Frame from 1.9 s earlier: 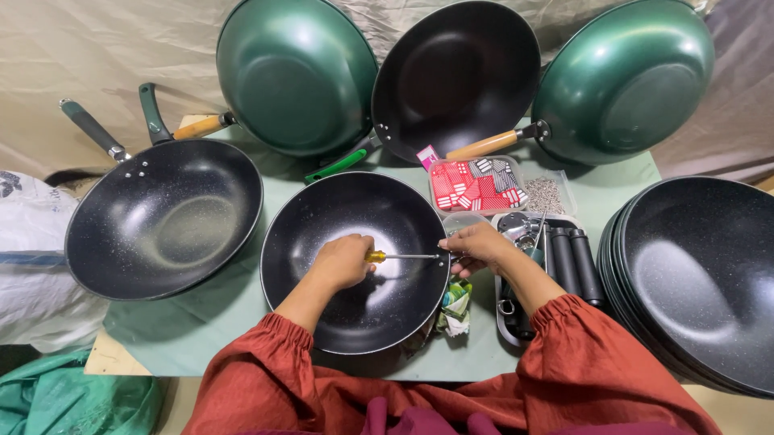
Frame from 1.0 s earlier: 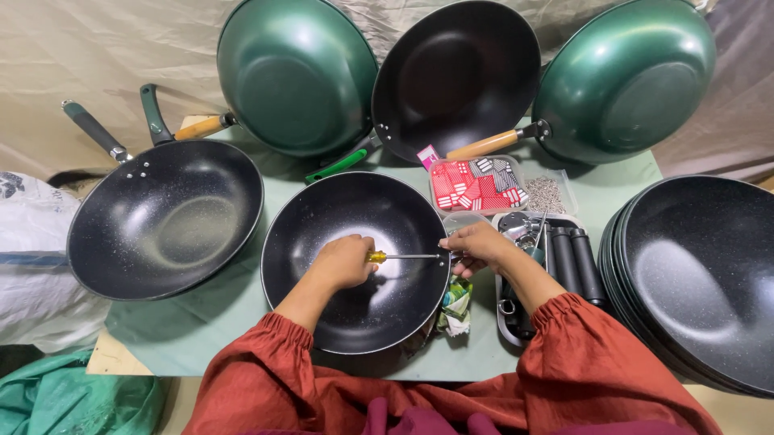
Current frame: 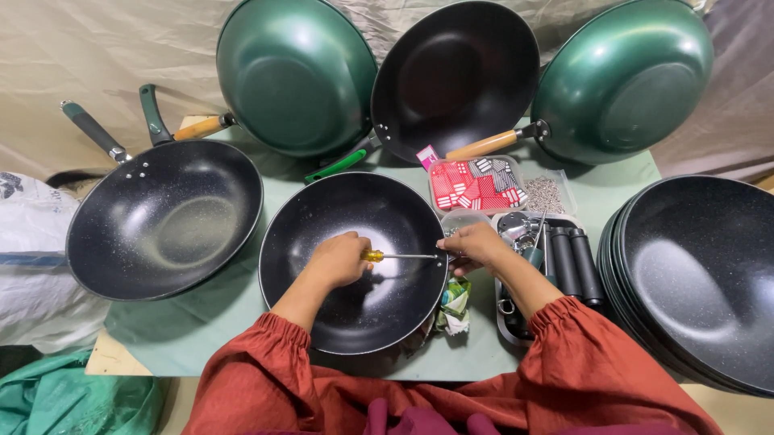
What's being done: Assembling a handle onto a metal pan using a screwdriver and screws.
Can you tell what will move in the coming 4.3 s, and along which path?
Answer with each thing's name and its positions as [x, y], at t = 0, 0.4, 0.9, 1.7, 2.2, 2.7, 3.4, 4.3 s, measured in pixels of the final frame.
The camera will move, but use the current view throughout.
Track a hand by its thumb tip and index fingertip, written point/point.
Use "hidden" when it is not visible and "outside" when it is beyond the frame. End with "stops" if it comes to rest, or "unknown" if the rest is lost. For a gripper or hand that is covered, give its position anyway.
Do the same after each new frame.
right hand: [439, 244]/[444, 248] [439, 239]/[448, 242] [449, 236]/[457, 239] [446, 243]/[450, 240] stops

